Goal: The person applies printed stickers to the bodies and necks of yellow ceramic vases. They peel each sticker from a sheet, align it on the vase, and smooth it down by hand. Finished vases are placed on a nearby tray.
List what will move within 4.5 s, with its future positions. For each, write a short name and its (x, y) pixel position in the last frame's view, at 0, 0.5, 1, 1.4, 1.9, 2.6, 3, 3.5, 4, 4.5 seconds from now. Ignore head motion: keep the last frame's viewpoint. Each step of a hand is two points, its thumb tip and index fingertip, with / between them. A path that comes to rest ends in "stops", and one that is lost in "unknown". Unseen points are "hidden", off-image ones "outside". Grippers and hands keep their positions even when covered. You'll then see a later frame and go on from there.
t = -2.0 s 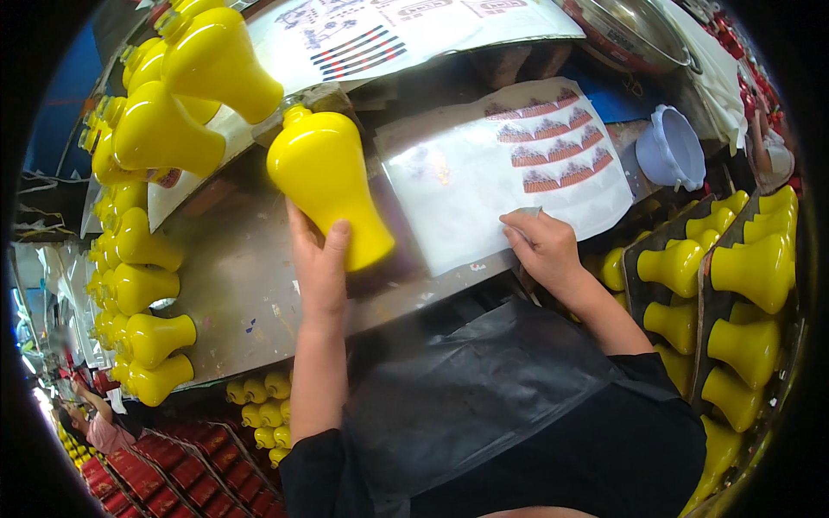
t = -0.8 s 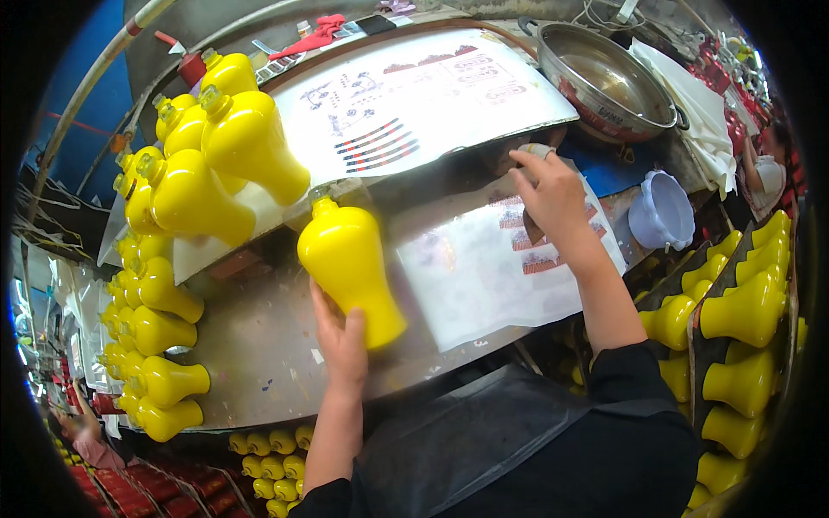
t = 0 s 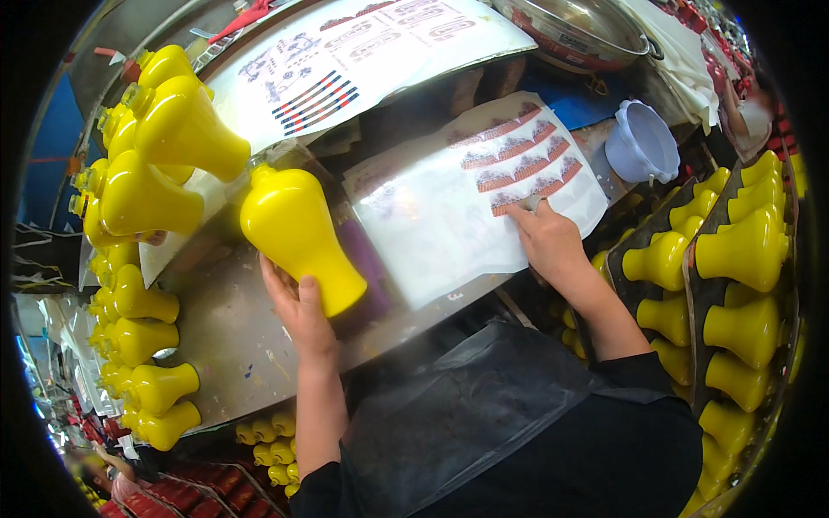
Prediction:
red patterned sticker strip: (539, 190) (550, 197) (555, 211) (560, 224) (558, 221) (568, 230) (569, 224) (523, 278) (389, 342) (297, 346)
flat brown scraper: hidden hidden hidden hidden hidden (576, 277) (577, 282) (539, 298) (507, 317) (462, 313)
right hand: (524, 226)/(514, 211) (535, 244)/(519, 213) (543, 262)/(529, 230) (540, 259)/(535, 241) (537, 259)/(534, 230) (556, 237)/(556, 229) (557, 243)/(556, 238) (518, 247)/(516, 237) (444, 281)/(419, 224) (374, 301)/(376, 292)

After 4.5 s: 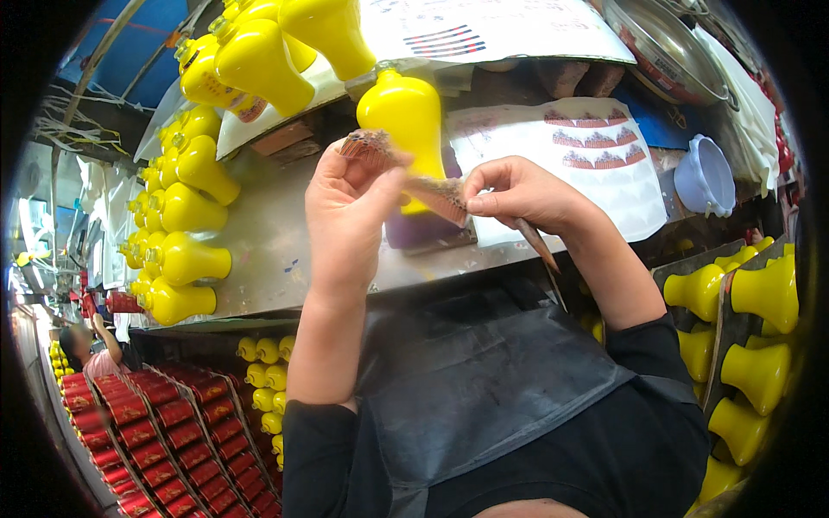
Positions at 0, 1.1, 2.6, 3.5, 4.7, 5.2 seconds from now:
red patterned sticker strip: (412, 181) (392, 191) (422, 207) (435, 215) (434, 207) (433, 203)
flat brown scraper: (536, 243) (538, 228) (489, 234) (487, 239) (489, 244) (493, 242)
left hand: (402, 168)/(386, 140) (373, 190)/(348, 165) (418, 200)/(374, 174) (424, 207)/(393, 172) (420, 194)/(388, 158) (407, 188)/(389, 159)
right hand: (464, 206)/(462, 204) (470, 191)/(473, 196) (438, 183)/(457, 130) (446, 193)/(459, 134) (443, 196)/(448, 142) (445, 181)/(445, 136)

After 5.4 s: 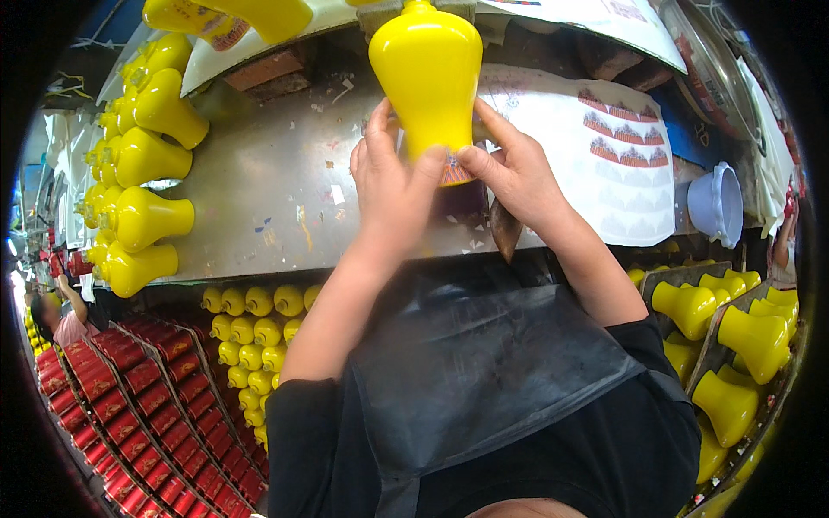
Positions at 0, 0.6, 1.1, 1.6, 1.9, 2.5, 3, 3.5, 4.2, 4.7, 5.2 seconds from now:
flat brown scraper: (505, 227) (508, 230) (512, 229) (504, 224) (506, 222) (512, 227) (509, 226) (515, 229) (513, 229) (511, 136) (461, 144)
left hand: (439, 149)/(391, 102) (432, 157)/(399, 107) (425, 156)/(393, 109) (451, 166)/(393, 104) (453, 173)/(397, 105) (443, 166)/(397, 112) (441, 164)/(397, 110) (433, 161)/(394, 104) (435, 161)/(394, 104) (440, 178)/(393, 104) (433, 176)/(392, 104)
right hand: (465, 152)/(471, 95) (463, 159)/(471, 97) (464, 155)/(472, 96) (452, 159)/(486, 85) (456, 162)/(485, 86) (460, 167)/(483, 90) (462, 169)/(479, 87) (465, 160)/(478, 92) (465, 157)/(479, 88) (511, 114)/(508, 96) (487, 158)/(474, 127)

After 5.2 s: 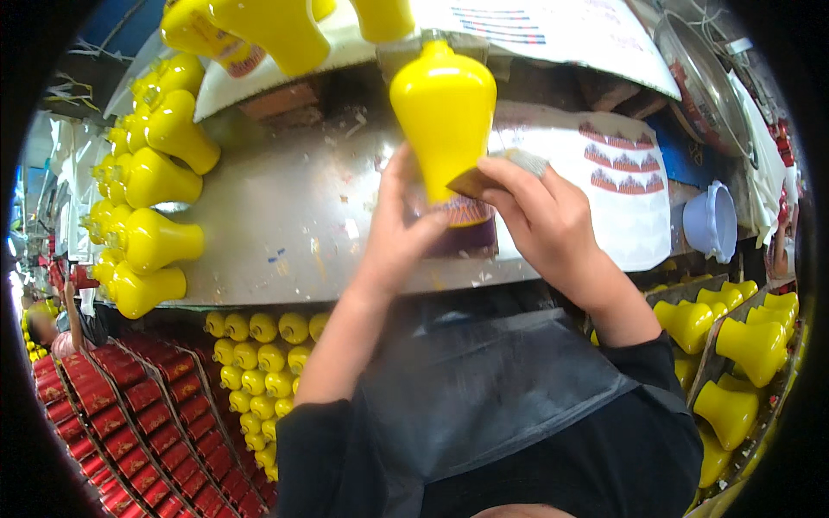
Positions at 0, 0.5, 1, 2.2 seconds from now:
flat brown scraper: (474, 184) (459, 209) (498, 258) (504, 255)
left hand: (446, 213)/(405, 141) (452, 224)/(414, 144) (453, 221)/(419, 151) (408, 215)/(389, 179)
right hand: (498, 197)/(487, 168) (489, 234)/(461, 223) (478, 197)/(487, 145) (474, 194)/(489, 140)

